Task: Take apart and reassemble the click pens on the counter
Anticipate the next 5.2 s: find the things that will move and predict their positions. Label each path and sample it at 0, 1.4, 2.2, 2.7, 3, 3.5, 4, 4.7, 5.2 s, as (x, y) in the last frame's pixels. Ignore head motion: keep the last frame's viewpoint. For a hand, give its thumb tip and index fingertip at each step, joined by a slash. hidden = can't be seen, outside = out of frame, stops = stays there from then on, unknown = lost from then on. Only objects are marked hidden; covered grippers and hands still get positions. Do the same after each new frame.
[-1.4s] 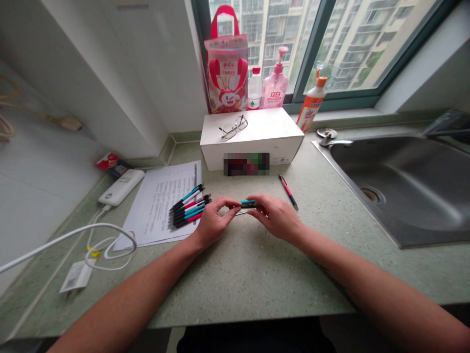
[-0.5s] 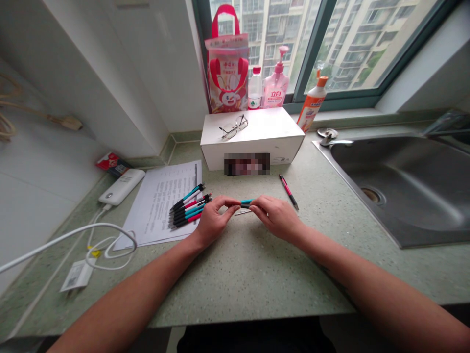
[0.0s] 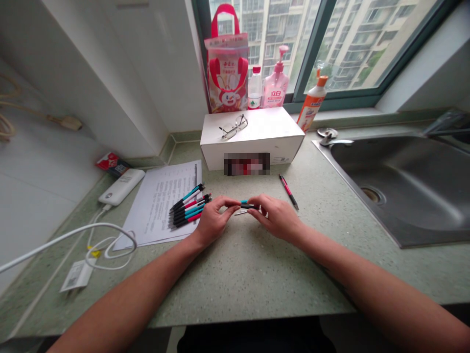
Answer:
teal click pen barrel: (245, 202) (245, 202) (245, 202) (245, 202) (245, 202) (249, 201) (249, 200) (246, 204) (257, 196)
black pen grip section: (248, 207) (253, 222) stops
thin pen ink refill: (242, 213) (252, 209) (253, 206) (250, 207) (251, 207) (249, 208) (249, 208) (249, 208) (252, 212)
right hand: (249, 210)/(250, 208) (264, 205)/(264, 208) (266, 200)/(267, 204) (257, 204)/(259, 206) (256, 204)/(257, 206) (255, 199)/(254, 200) (256, 199)/(257, 200) (252, 205)/(249, 203) (260, 199)/(257, 197)

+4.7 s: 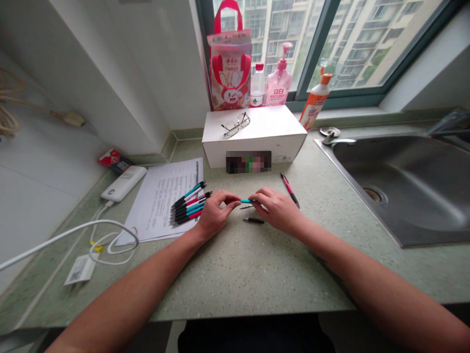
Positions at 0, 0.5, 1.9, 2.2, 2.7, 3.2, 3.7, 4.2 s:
teal click pen barrel: (248, 201) (260, 193) (259, 191) (264, 191) (259, 195) (255, 199) (250, 203) (251, 203)
black pen grip section: (254, 220) (254, 220) (254, 220) (255, 221) (232, 190) (237, 195) (241, 202) (244, 203)
thin pen ink refill: (248, 207) (253, 210) (248, 184) (256, 184) (250, 189) (251, 194) hidden hidden
left hand: (240, 201)/(238, 199) (242, 207)/(241, 209) (239, 201)/(232, 183) (252, 224)/(253, 218) (229, 194)/(228, 191) (234, 198)/(235, 196) (239, 202)/(238, 203) (240, 203)/(239, 203)
right hand: (253, 203)/(250, 201) (262, 197)/(259, 195) (261, 196)/(254, 187) (262, 194)/(255, 185) (263, 194)/(255, 190) (263, 196)/(255, 193) (250, 206)/(245, 202) (251, 205)/(246, 202)

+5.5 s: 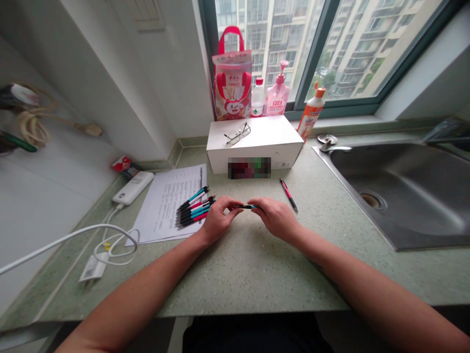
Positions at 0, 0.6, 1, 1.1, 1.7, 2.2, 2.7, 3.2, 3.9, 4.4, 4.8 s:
teal click pen barrel: (251, 206) (253, 207) (251, 196) (253, 194) (256, 193) (259, 192) (262, 191) (292, 183) stops
black pen grip section: (184, 206) (184, 206) (184, 206) (184, 206) (184, 206) (184, 206) (184, 206) (184, 206) (184, 206) (197, 205) (209, 204)
left hand: (243, 208)/(241, 205) (242, 210)/(244, 210) (237, 204)/(235, 203) (238, 205)/(235, 205) (241, 209)/(241, 211) (243, 212)/(243, 214) (247, 216)/(248, 215) (243, 213)/(246, 206) (237, 210)/(240, 205) (193, 196)/(193, 194) (198, 199)/(197, 195)
right hand: (252, 208)/(248, 204) (252, 210)/(247, 207) (259, 197)/(259, 195) (262, 192)/(262, 190) (262, 191)/(264, 175) (260, 193)/(261, 175) (257, 197)/(254, 184) (291, 187)/(291, 185) (284, 189)/(291, 185) (280, 189)/(284, 183) (280, 189)/(283, 183)

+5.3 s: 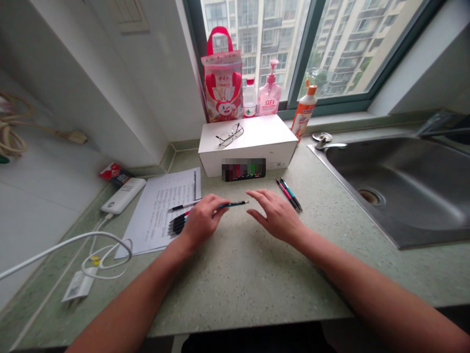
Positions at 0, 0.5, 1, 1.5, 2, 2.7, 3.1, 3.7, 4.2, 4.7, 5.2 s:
teal click pen barrel: (235, 204) (244, 209) (245, 211) (248, 212) (245, 211) (247, 210) (246, 209) (258, 193) (251, 211) (248, 207) (246, 205)
black pen grip section: (220, 208) (232, 209) (236, 211) (237, 212) (237, 210) (237, 210) (237, 209) (229, 205) (232, 210) (227, 203) (234, 207)
left hand: (225, 208)/(229, 204) (234, 211)/(235, 211) (236, 214)/(238, 214) (236, 213)/(238, 213) (236, 213)/(237, 212) (237, 215)/(241, 212) (235, 213)/(239, 211) (228, 208)/(231, 206) (232, 212)/(233, 211) (227, 207)/(229, 205) (234, 211)/(236, 210)
right hand: (249, 210)/(247, 194) (250, 209)/(247, 210) (247, 213)/(245, 214) (245, 216)/(244, 212) (246, 215)/(245, 212) (249, 211)/(247, 210) (249, 211)/(249, 211) (261, 196)/(258, 194) (257, 209)/(253, 210) (251, 208)/(248, 206) (250, 208)/(248, 203)

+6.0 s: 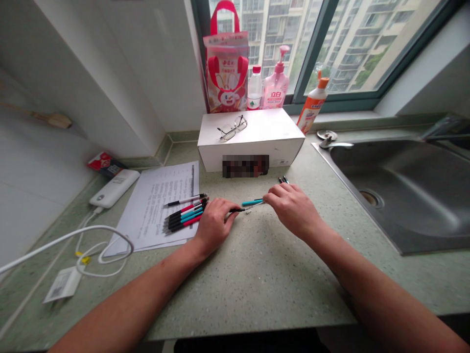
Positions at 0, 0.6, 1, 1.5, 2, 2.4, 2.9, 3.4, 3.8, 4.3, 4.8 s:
black pen grip section: (235, 211) (238, 208) (236, 201) (234, 201) (235, 202) (235, 202) (230, 202) (237, 205) (248, 213) (244, 210) (244, 212)
thin pen ink refill: (253, 206) (255, 206) (252, 206) (250, 206) (249, 207) (250, 209) (253, 210) (250, 220) stops
left hand: (238, 211)/(240, 210) (241, 211)/(243, 208) (232, 206)/(240, 207) (238, 209)/(239, 208) (239, 210)/(240, 209) (239, 210)/(240, 209) (234, 208)/(236, 207) (239, 215)/(242, 212) (242, 218)/(248, 217) (240, 213)/(241, 211) (240, 212)/(240, 210)
right hand: (270, 199)/(267, 204) (271, 199)/(268, 204) (266, 201)/(266, 206) (263, 202)/(262, 206) (257, 207)/(258, 208) (260, 207)/(262, 210) (270, 208)/(269, 213) (264, 218)/(264, 222) (251, 218)/(250, 210) (249, 211)/(250, 216) (247, 212)/(248, 219)

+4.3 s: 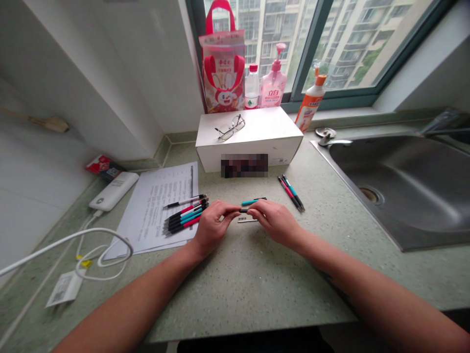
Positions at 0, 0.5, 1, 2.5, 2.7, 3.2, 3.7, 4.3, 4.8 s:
black pen grip section: (243, 210) (244, 212) (247, 210) (246, 225) (246, 214) (248, 213) (245, 215) (247, 213) (245, 211)
right hand: (248, 211)/(250, 216) (246, 212)/(248, 219) (246, 214)/(244, 209) (246, 227)/(244, 224) (249, 217)/(247, 215) (248, 214)/(247, 213) (247, 215)/(246, 215) (246, 218)/(245, 208) (248, 215)/(247, 212)

